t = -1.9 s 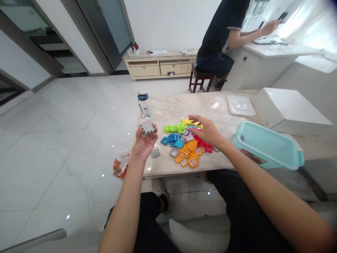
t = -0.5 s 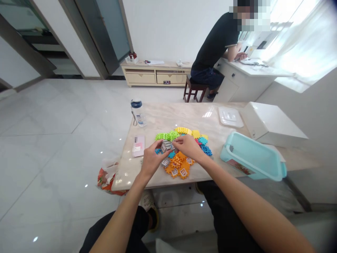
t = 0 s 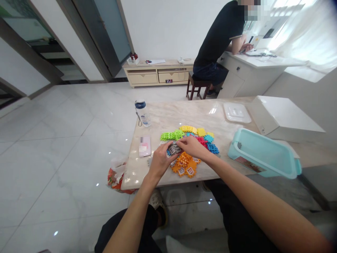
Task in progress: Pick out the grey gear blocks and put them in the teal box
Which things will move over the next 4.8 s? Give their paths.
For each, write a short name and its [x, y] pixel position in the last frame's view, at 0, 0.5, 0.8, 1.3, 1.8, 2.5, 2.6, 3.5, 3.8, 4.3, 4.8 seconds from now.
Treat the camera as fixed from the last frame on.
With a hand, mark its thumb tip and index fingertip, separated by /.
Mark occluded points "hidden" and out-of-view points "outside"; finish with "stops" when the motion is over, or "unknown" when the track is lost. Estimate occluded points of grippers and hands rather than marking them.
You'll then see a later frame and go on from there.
stack of grey gear blocks: [173, 149] [169, 149] [166, 146] [174, 154] [171, 154] [174, 159] [173, 159] [173, 155] [172, 153] [173, 154] [178, 146]
left hand: [180, 154]/[175, 142] [175, 153]/[170, 143] [171, 146]/[171, 145] [175, 152]/[177, 153] [175, 154]/[175, 158] [177, 158]/[178, 157] [177, 158]/[178, 156] unknown
right hand: [177, 143]/[180, 151] [171, 148]/[170, 151] [171, 161]/[169, 139] [170, 162]/[164, 148] [168, 164]/[162, 147] [169, 167]/[162, 153] [170, 167]/[162, 153] [172, 163]/[165, 148] [173, 161]/[165, 146] [171, 162]/[166, 147] [176, 155]/[174, 140]

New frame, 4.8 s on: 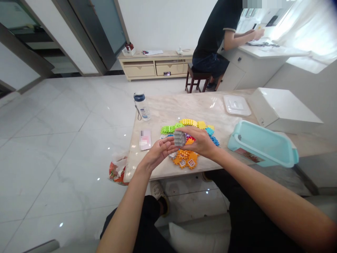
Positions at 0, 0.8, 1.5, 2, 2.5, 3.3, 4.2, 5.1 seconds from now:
stack of grey gear blocks: [180, 138] [177, 146] [176, 147] [175, 148] [173, 147] [147, 138] [161, 137] [170, 139]
grey gear block: [172, 155] [172, 155] [172, 155] [172, 155] [172, 155] [172, 155] hidden [189, 133]
left hand: [171, 143]/[177, 138] [178, 147]/[181, 144] [177, 147]/[180, 143] [176, 147]/[179, 143] [174, 146]/[176, 145] [141, 136]/[149, 132] [161, 135]/[163, 134] [172, 135]/[173, 135]
right hand: [178, 147]/[175, 132] [176, 154]/[170, 140] [175, 152]/[169, 140] [174, 151]/[168, 140] [173, 151]/[166, 140] [174, 158]/[171, 152] [169, 155]/[167, 154] [191, 137]/[189, 138]

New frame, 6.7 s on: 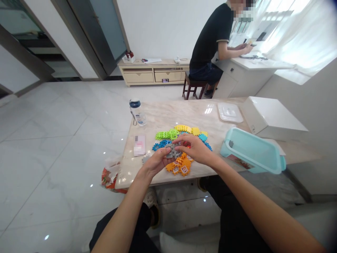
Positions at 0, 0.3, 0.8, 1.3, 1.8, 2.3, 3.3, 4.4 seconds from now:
right hand: [175, 148]/[172, 145] [173, 147]/[171, 145] [173, 145]/[171, 142] [170, 161]/[164, 145] [171, 159]/[164, 144] [167, 164]/[162, 147] [167, 163]/[161, 146] [166, 163]/[161, 150]

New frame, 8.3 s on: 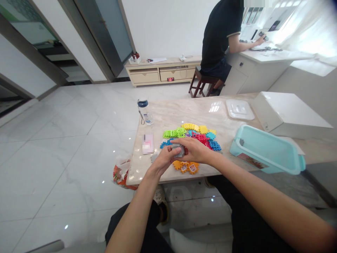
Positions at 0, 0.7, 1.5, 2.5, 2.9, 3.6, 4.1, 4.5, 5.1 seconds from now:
stack of grey gear blocks: [178, 150] [177, 150] [177, 154] [172, 147] [169, 143] [165, 137] [153, 134] [188, 134] [223, 134]
left hand: [181, 149]/[183, 149] [179, 149]/[182, 148] [181, 154]/[181, 153] [179, 147]/[175, 145] [171, 143]/[169, 141] [167, 139]/[165, 137] [154, 134]/[154, 136] [167, 194]/[165, 184] outside/[170, 235]
right hand: [176, 159]/[170, 144] [175, 159]/[169, 145] [175, 162]/[168, 150] [176, 152]/[172, 144] [173, 142]/[173, 140] [165, 141]/[166, 138] [153, 136]/[153, 136] [189, 137]/[189, 137] [223, 135]/[219, 133]

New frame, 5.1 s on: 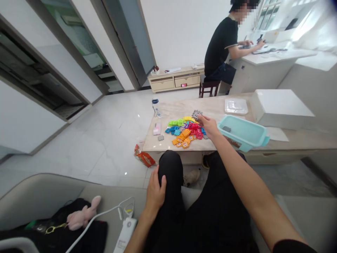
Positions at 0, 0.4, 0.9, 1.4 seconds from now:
stack of grey gear blocks: [196, 115] [201, 116] [207, 124] [235, 124]
left hand: [161, 177]/[159, 167] [178, 179]/[173, 166] [174, 179]/[170, 166] [185, 180]/[180, 164]
right hand: [195, 115]/[196, 116] [200, 115]/[200, 116] [205, 124]/[204, 125] [238, 123]/[235, 123]

